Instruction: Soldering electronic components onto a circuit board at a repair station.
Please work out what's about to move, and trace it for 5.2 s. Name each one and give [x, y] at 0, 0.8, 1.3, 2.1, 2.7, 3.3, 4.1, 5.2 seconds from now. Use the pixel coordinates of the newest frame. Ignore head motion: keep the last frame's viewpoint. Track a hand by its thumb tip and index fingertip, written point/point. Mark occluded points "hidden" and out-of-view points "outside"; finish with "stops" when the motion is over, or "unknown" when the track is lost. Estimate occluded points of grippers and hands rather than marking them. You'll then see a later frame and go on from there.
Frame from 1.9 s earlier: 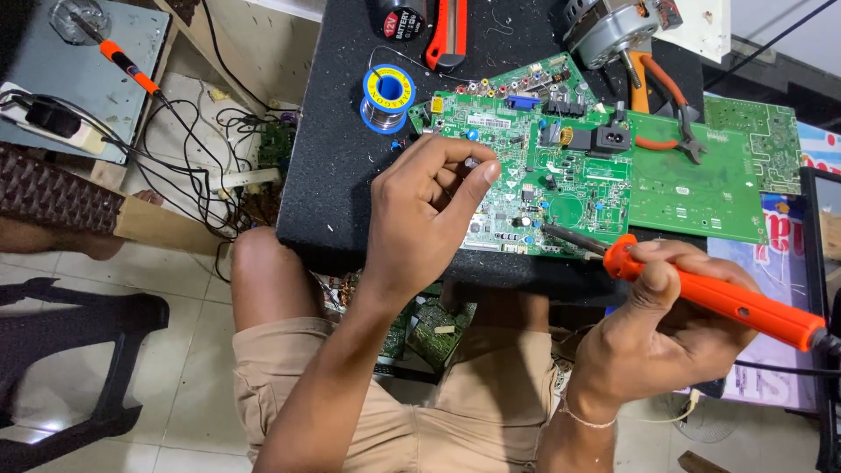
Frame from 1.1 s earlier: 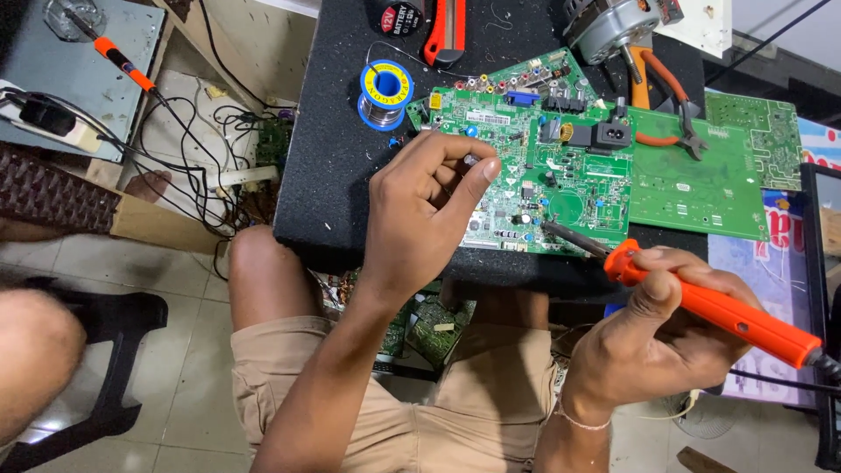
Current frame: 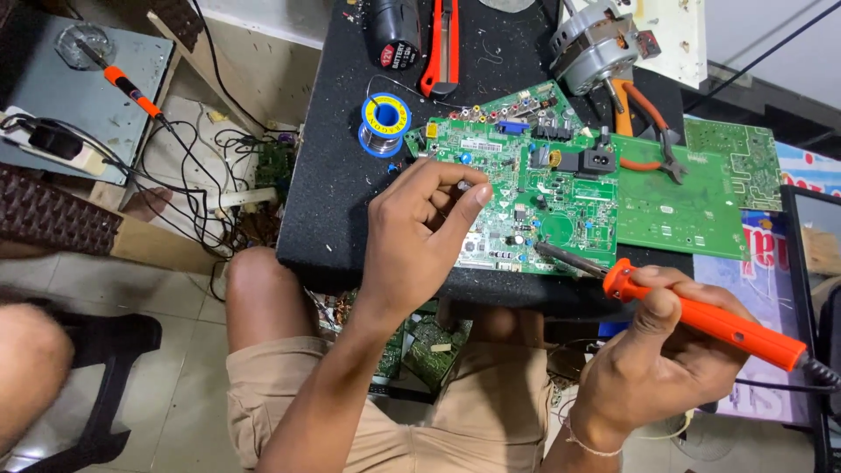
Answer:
small black capacitor: [464, 185] [465, 182] [464, 182] [479, 206] [490, 223] [565, 216] [552, 221] [546, 230]
left hand: [483, 190]/[484, 189] [479, 186]/[480, 188] [477, 185]/[478, 184] [433, 195]/[446, 191] [465, 213]/[468, 212] [551, 225]/[557, 209] [544, 227]/[558, 215] [538, 228]/[553, 221]
right hand: [667, 290]/[682, 301] [683, 290]/[693, 293] [682, 289]/[690, 293] [684, 288]/[693, 292] [692, 295]/[699, 296] stops

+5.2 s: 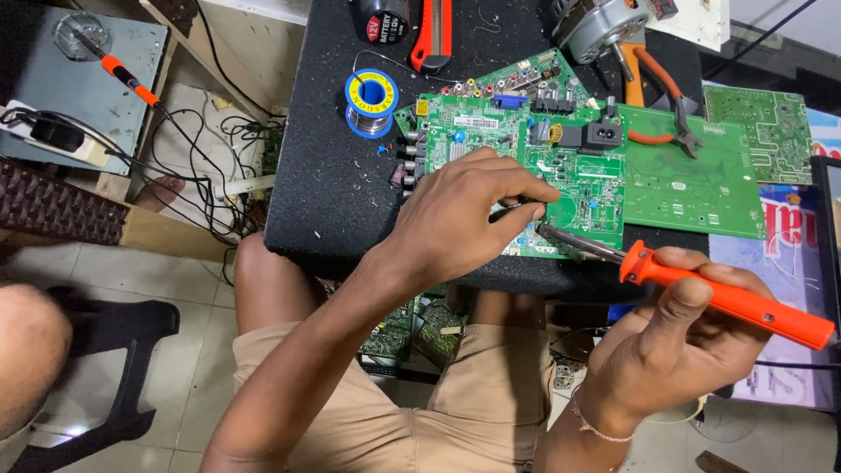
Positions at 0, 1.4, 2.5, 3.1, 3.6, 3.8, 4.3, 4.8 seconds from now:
orange soldering iron: [696, 286] [744, 315] [762, 325] [718, 304] [721, 307] [721, 307] [725, 310] [726, 311]
small black capacitor: [541, 210] [590, 240] stops
left hand: [537, 208]/[554, 200] [550, 224]/[562, 217] [551, 219]/[563, 213] [549, 222]/[561, 221] [545, 222]/[559, 222] [545, 222]/[560, 223] [552, 227]/[562, 219] [552, 225]/[562, 208]
right hand: [698, 278]/[714, 279] [762, 313]/[763, 313] [780, 323]/[782, 320] [724, 301]/[734, 300] [728, 301]/[737, 297] [728, 302]/[737, 299] [733, 305]/[742, 304] [736, 307]/[742, 305]

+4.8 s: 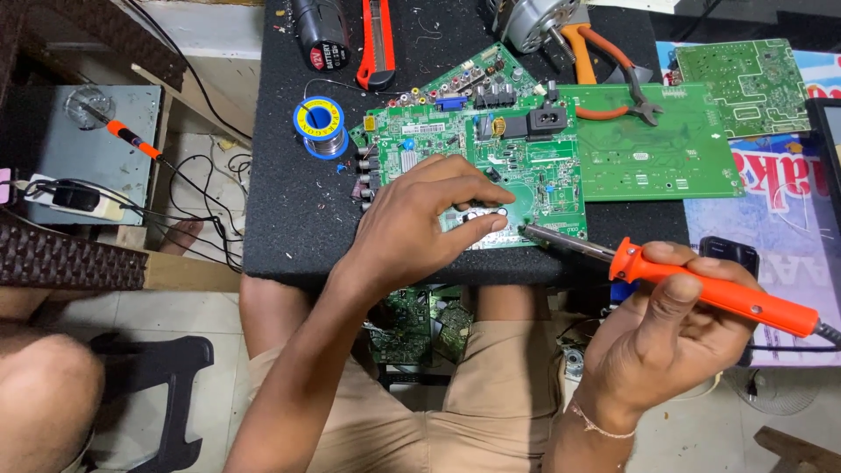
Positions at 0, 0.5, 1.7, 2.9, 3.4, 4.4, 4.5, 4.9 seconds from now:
orange soldering iron: [683, 281] [693, 285] [707, 288] [711, 298] [708, 293] [713, 295] [711, 294] [722, 292]
small black capacitor: [522, 230] [522, 230] [481, 222] [324, 189] hidden hidden hidden hidden
small purple capacitor: [357, 189] [357, 189] [357, 189] [357, 189] [357, 189] [334, 189] [328, 184] [338, 183]
left hand: [502, 220]/[510, 202] [501, 218]/[509, 203] [480, 224]/[485, 214] [326, 197]/[324, 170] [357, 208]/[357, 172] [338, 199]/[338, 176] [328, 195]/[331, 169] [344, 194]/[341, 169]
right hand: [686, 276]/[702, 273] [700, 279]/[713, 276] [718, 284]/[726, 278] [731, 301]/[744, 289] [728, 300]/[745, 285] [736, 298]/[747, 290] [733, 296]/[744, 289] [755, 302]/[759, 284]

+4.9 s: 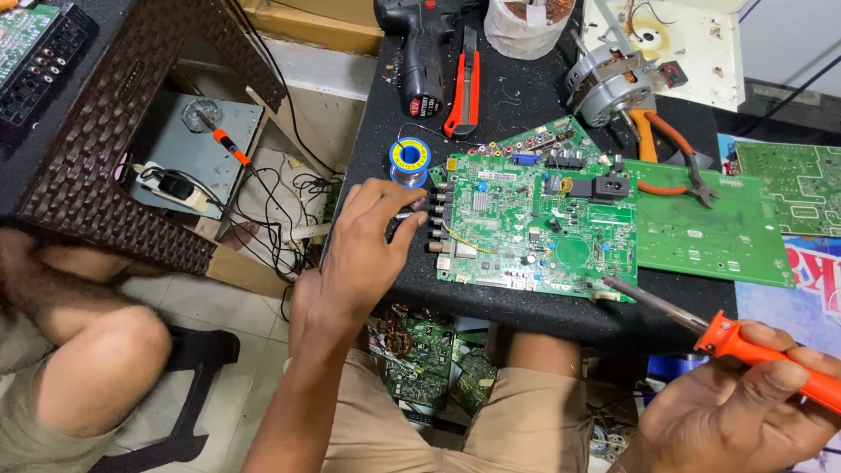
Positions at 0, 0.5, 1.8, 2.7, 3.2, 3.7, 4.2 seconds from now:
orange soldering iron: [767, 360] [779, 357] [769, 340] [747, 328] [750, 332] [765, 348] [774, 359]
green circuit board with ports: [543, 226] [543, 226] [553, 216] [591, 232] stops
small purple capacitor: [417, 205] hidden hidden [427, 227] [427, 227] hidden hidden
left hand: [419, 215]/[422, 194] [431, 227]/[439, 187] [434, 189]/[439, 198] [496, 243]/[489, 201] [491, 279]/[483, 215] [464, 247]/[459, 226] [466, 245]/[474, 223]
right hand: [799, 371]/[805, 360] [803, 361]/[809, 360] [812, 353]/[793, 330] [782, 346]/[784, 329] [786, 352]/[784, 331] [787, 354]/[801, 351] [785, 359]/[795, 353]

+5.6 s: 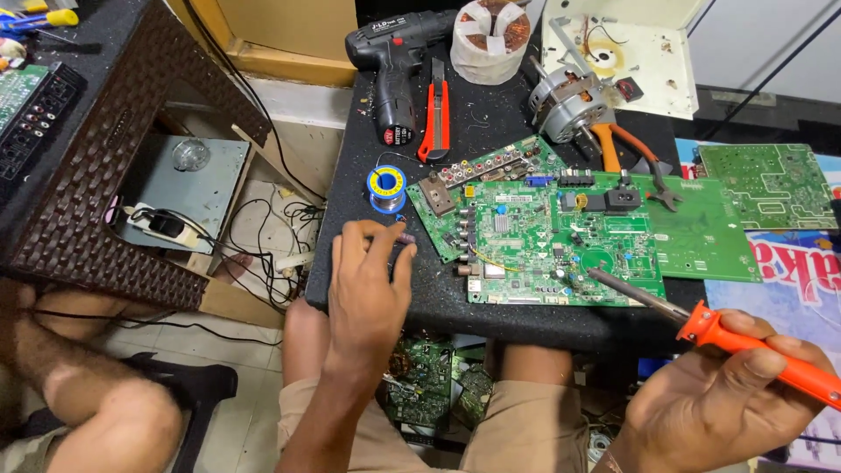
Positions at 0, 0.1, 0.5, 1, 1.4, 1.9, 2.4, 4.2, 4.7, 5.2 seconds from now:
orange soldering iron: [754, 352] [762, 353] [778, 313] [781, 273] [775, 308] [759, 303] [769, 320] [759, 322] [763, 321] [766, 319]
small purple capacitor: [405, 239] [401, 233] [435, 226] [570, 205] [616, 209] [588, 196] [527, 134] [501, 142] stops
left hand: [411, 250]/[398, 225] [403, 245]/[391, 221] [430, 237]/[432, 224] [564, 213]/[583, 200] [608, 213]/[639, 208] [583, 199]/[598, 200] [526, 143]/[535, 132] [479, 151]/[483, 170] [442, 50]/[469, 51] [484, 115]/[471, 110]
right hand: [771, 356]/[780, 347] [778, 354]/[789, 351] [794, 308]/[813, 310] [794, 255]/[806, 265] [786, 296]/[799, 305] [775, 291]/[784, 305] [796, 316]/[804, 322] [800, 330]/[767, 319] unknown

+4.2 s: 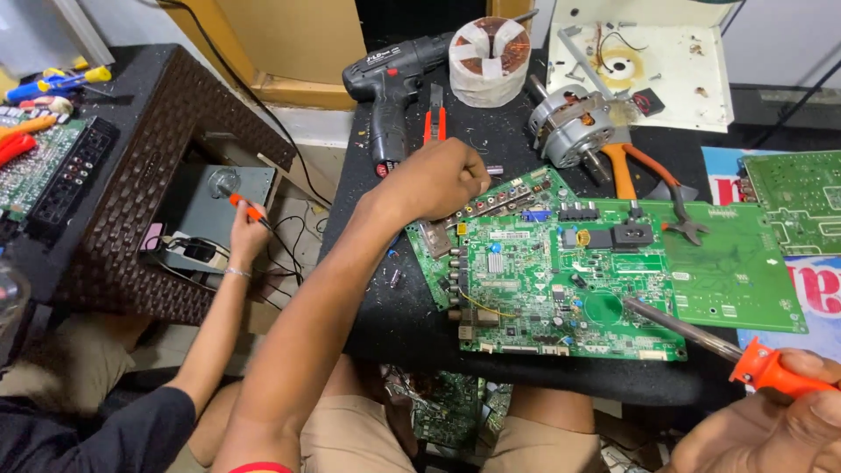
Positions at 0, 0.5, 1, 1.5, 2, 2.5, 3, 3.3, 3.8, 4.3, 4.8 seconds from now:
orange soldering iron: [792, 384] [798, 382] [804, 379] [786, 379] [797, 384] [804, 395] [815, 406] [832, 420] [836, 412] [837, 403] outside
silver electric motor: [570, 126] [570, 126] [570, 126] [570, 126] [570, 126] [570, 126] [583, 121] [566, 124] [496, 110] [503, 124] [485, 126]
left hand: [473, 180]/[478, 199] [425, 82]/[455, 79] [477, 142]/[465, 137] [486, 175]/[483, 168] [482, 172]/[476, 172] [493, 171]/[477, 172] [593, 127]/[601, 61] [583, 168]/[597, 90] [542, 140]/[502, 82] [553, 113]/[522, 62] [526, 37]/[540, 52]

